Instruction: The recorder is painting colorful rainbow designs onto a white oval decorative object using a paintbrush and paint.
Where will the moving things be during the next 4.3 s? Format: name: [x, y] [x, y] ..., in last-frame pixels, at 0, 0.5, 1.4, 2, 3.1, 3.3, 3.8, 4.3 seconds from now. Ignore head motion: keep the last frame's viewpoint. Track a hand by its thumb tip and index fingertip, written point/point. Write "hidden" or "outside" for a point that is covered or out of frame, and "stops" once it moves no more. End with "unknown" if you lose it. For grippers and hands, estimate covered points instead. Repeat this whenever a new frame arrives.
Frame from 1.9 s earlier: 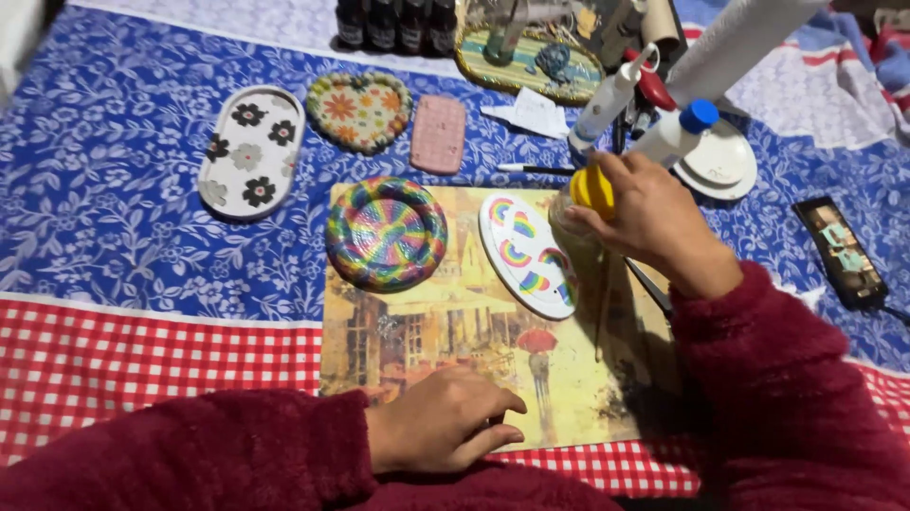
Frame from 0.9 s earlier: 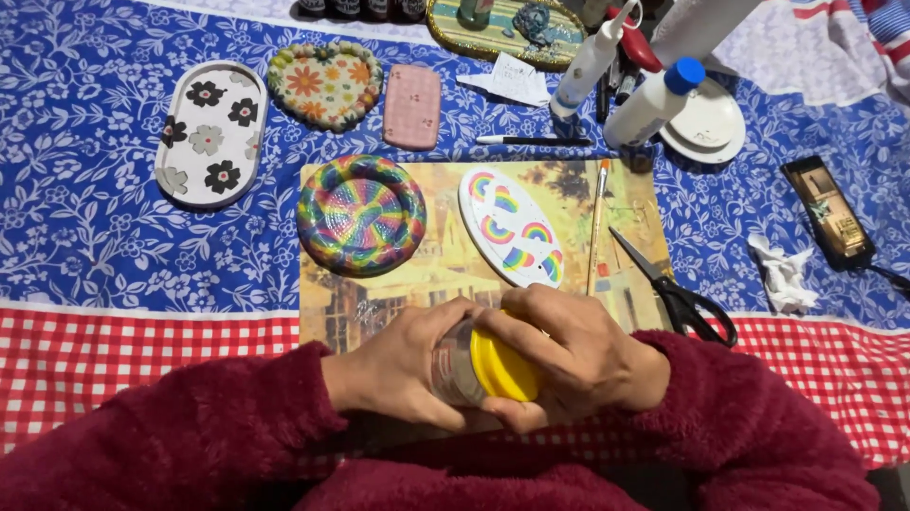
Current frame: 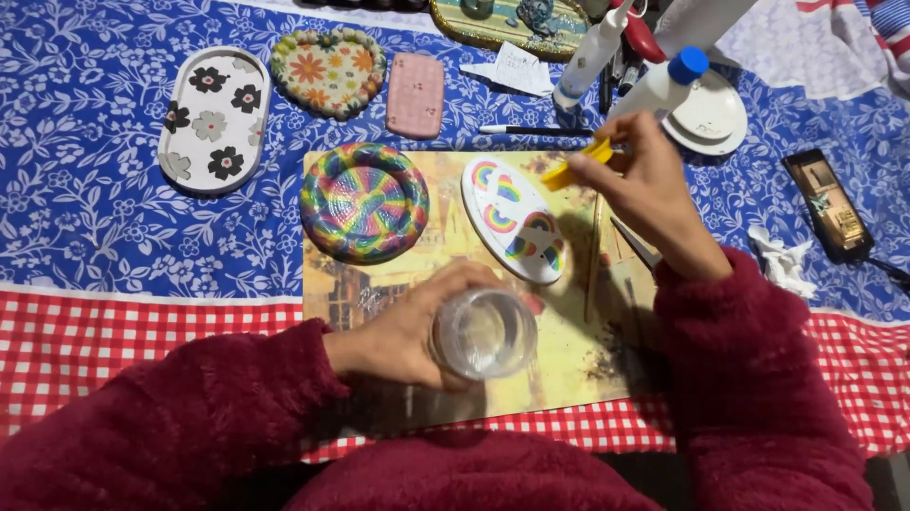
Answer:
clear jar: [481, 335] [461, 284] [481, 290] [486, 296] [471, 287] [472, 288] [470, 285] [469, 280]
yellow jar lid: [577, 165] [559, 161] stops
wooden paintbrush with orange bristles: [593, 248] [597, 234] [652, 372] [644, 344] [613, 219] [619, 219] [616, 231] [610, 216]
left hand: [476, 393]/[507, 299] [481, 327]/[456, 232] [478, 324]/[477, 239] [484, 332]/[488, 243] [488, 331]/[467, 238] [487, 329]/[466, 237] stops
right hand: [575, 163]/[599, 131] [594, 228]/[622, 201] [637, 345]/[640, 336] [560, 325]/[571, 309] [616, 204]/[607, 217] [612, 204]/[609, 225] [576, 238]/[572, 252] [614, 196]/[605, 212]

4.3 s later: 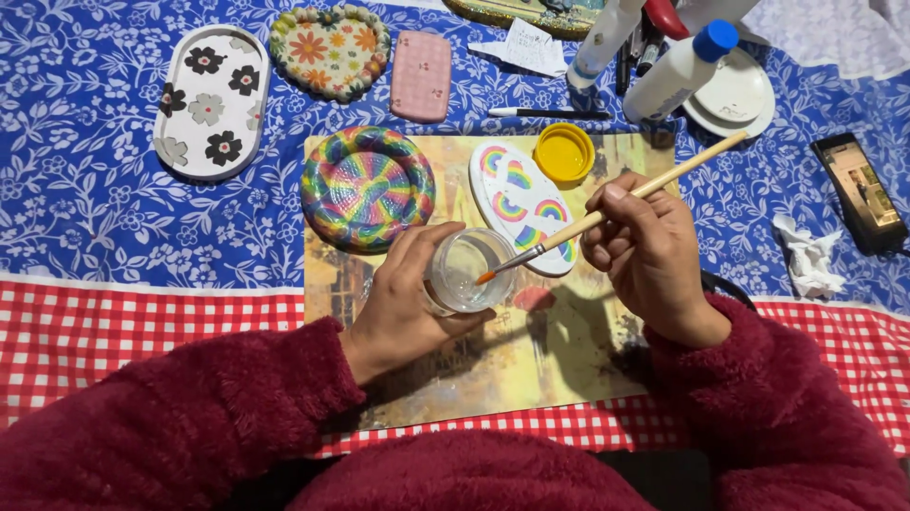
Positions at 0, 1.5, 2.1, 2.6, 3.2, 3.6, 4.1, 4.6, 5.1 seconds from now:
clear jar: [469, 273] [465, 271] [462, 267] [479, 295] [487, 315] [487, 315] [487, 315] hidden hidden
wooden paintbrush with orange bristles: [614, 209] [580, 212] [578, 213] [599, 228] [561, 180] [586, 168] [660, 178] [681, 302] [684, 305]
white oval tray with rainbow designs: [522, 206] [522, 206] [522, 206] [522, 206] [516, 203] [520, 203] [494, 244] [470, 269] [481, 332]
left hand: [489, 317]/[461, 227] [490, 317]/[455, 227] [486, 315]/[449, 221] [489, 351]/[470, 249] [409, 282]/[454, 232] [412, 267]/[457, 245] [428, 208]/[489, 204] [429, 230]/[491, 224] [443, 250]/[528, 265]
right hand: [619, 188]/[609, 205] [593, 184]/[582, 222] [602, 189]/[578, 210] [585, 281]/[568, 261] [504, 255]/[545, 182] [517, 241]/[562, 174] [506, 314]/[606, 218] [721, 335]/[686, 277] [724, 313]/[696, 290]

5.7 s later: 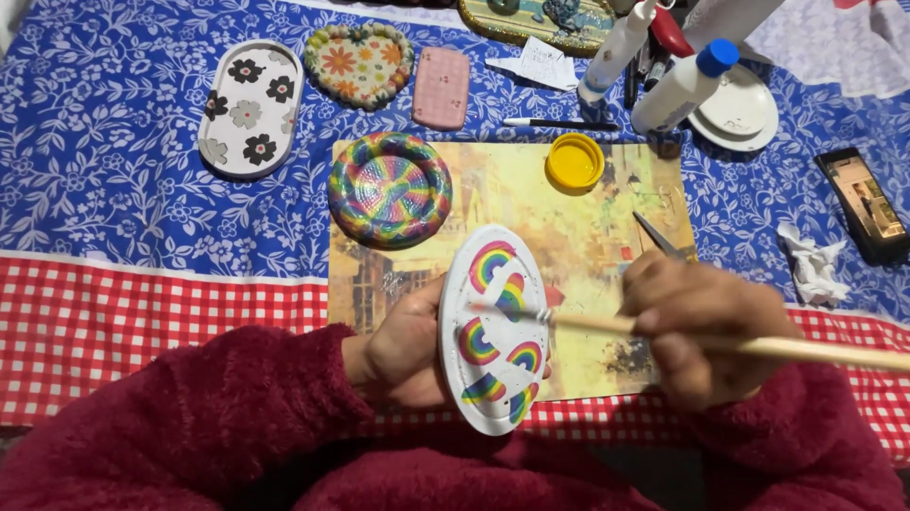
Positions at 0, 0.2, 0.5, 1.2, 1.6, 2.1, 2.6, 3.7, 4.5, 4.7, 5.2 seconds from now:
wooden paintbrush with orange bristles: [690, 338] [691, 314] [691, 307] [715, 292] [694, 331] [710, 272] [724, 299] [701, 319] [696, 313] [680, 335] [683, 350]
white oval tray with rainbow designs: [495, 329] [495, 334] [495, 344] [495, 346] [493, 343] [492, 347] [492, 347] [491, 344] stops
left hand: [476, 260]/[553, 288] [478, 263]/[558, 302] [482, 271]/[559, 310] [483, 277]/[557, 305] [476, 267]/[553, 298] [471, 261]/[544, 281] [471, 266]/[538, 274] [471, 262]/[540, 274] [472, 262]/[546, 283] [476, 257]/[554, 299] [469, 260]/[547, 291]
right hand: [650, 333]/[647, 319] [650, 318]/[649, 306] [654, 309]/[649, 292] [686, 285]/[681, 277] [644, 315]/[640, 306] [656, 261]/[659, 247] [703, 278]/[688, 273] [656, 288]/[636, 282] [656, 288]/[633, 290] [619, 311]/[599, 309] [638, 336]/[610, 331]

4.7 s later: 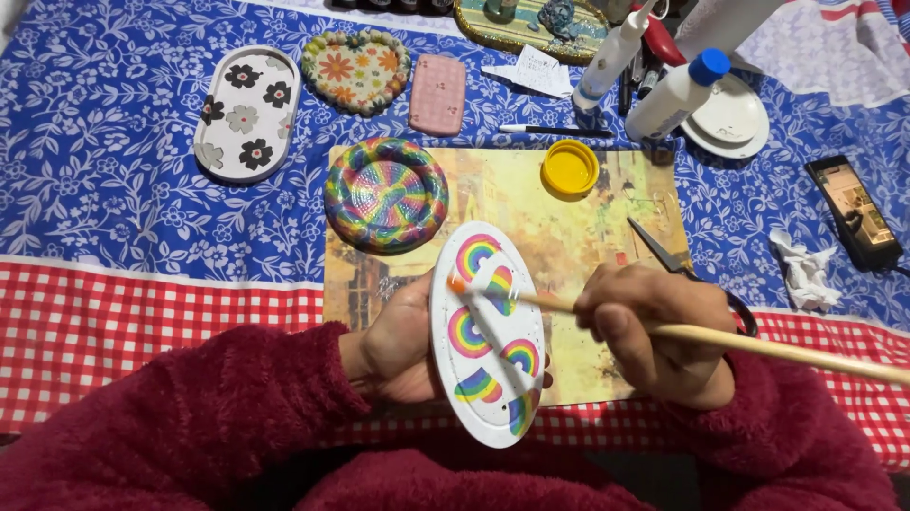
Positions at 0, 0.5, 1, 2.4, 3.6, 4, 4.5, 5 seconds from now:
wooden paintbrush with orange bristles: [675, 331] [679, 345] [689, 207] [583, 179] [603, 165] [638, 153] [643, 139] [642, 151]
white oval tray with rainbow designs: [488, 334] [487, 337] [470, 325] [429, 239] [464, 283] stops
left hand: [473, 256]/[551, 297] [466, 259]/[544, 289] [417, 227]/[527, 266] [366, 186]/[436, 176] [417, 233]/[482, 227] stops
right hand: [615, 307]/[596, 306] [634, 331]/[606, 327] [640, 231]/[632, 205] [536, 256]/[568, 159] [559, 201]/[559, 193] [574, 183]/[576, 182] [612, 147]/[608, 160] [620, 156]/[609, 163]

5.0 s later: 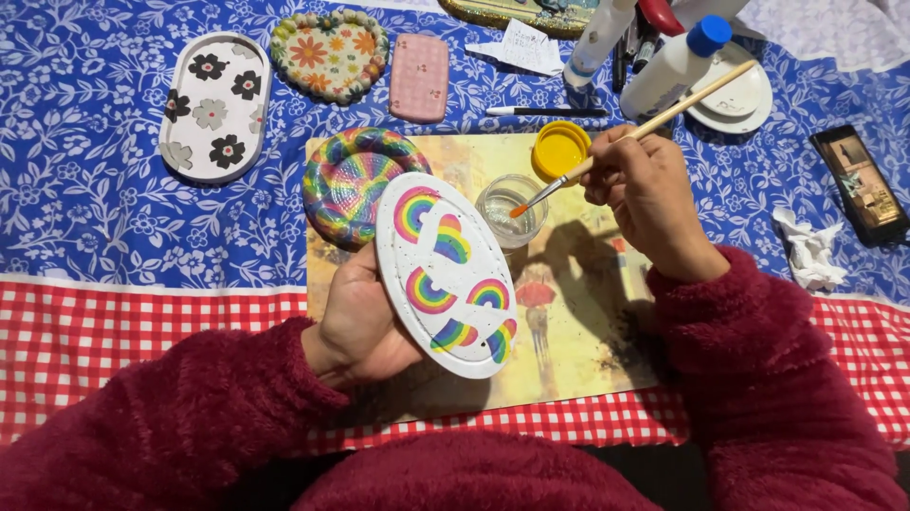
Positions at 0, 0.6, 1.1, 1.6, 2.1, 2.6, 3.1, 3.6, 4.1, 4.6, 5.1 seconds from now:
wooden paintbrush with orange bristles: [630, 138] [627, 133] [619, 146] [620, 139] [609, 140] [678, 174] [691, 243] [680, 279] [673, 268] [673, 280] [682, 270]
white oval tray with rainbow designs: [445, 275] [446, 274] [444, 268] [444, 268] [444, 268] [447, 271] [466, 309] [465, 312] stops
left hand: [401, 226]/[464, 217] [402, 224]/[465, 216] [400, 220]/[463, 213] [400, 218]/[462, 212] [399, 219]/[462, 212] [407, 215]/[473, 215] [438, 230]/[511, 247] [437, 239]/[501, 248] [441, 241]/[504, 251] [439, 239]/[506, 253] [444, 241]/[512, 254]
right hand: [608, 143]/[597, 151] [602, 131]/[598, 158] [605, 140]/[596, 157] [610, 135]/[600, 151] [600, 124]/[598, 157] [646, 181]/[625, 193] [618, 245]/[611, 236] [599, 273]/[588, 260] [588, 267]/[577, 259] [577, 270]/[566, 262] [585, 269]/[576, 264]

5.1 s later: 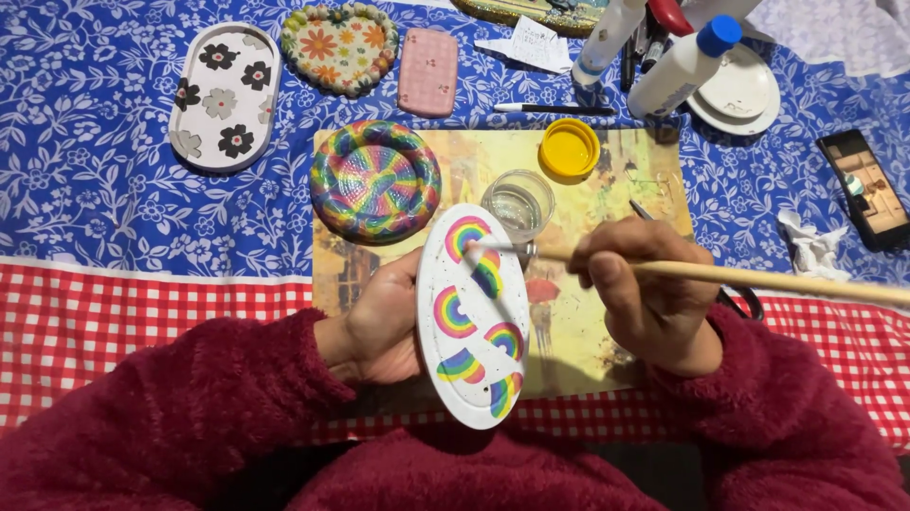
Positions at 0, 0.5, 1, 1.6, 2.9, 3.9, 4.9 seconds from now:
wooden paintbrush with orange bristles: [690, 271] [687, 272] [675, 325] [678, 316] [673, 337] [669, 305] [708, 259]
white oval tray with rainbow designs: [472, 315] [475, 319] [474, 317] [470, 309] [469, 308] [472, 310] [463, 298]
left hand: [449, 239]/[517, 252] [455, 247]/[518, 258] [455, 249]/[518, 260] [453, 237]/[519, 252] [448, 240]/[508, 252] [455, 252]/[516, 259] [431, 221]/[506, 235]
right hand: [592, 268]/[582, 263] [602, 257]/[597, 251] [591, 292]/[594, 281] [573, 311]/[569, 308] [552, 334]/[549, 324] [578, 283]/[573, 261] [650, 234]/[646, 252]

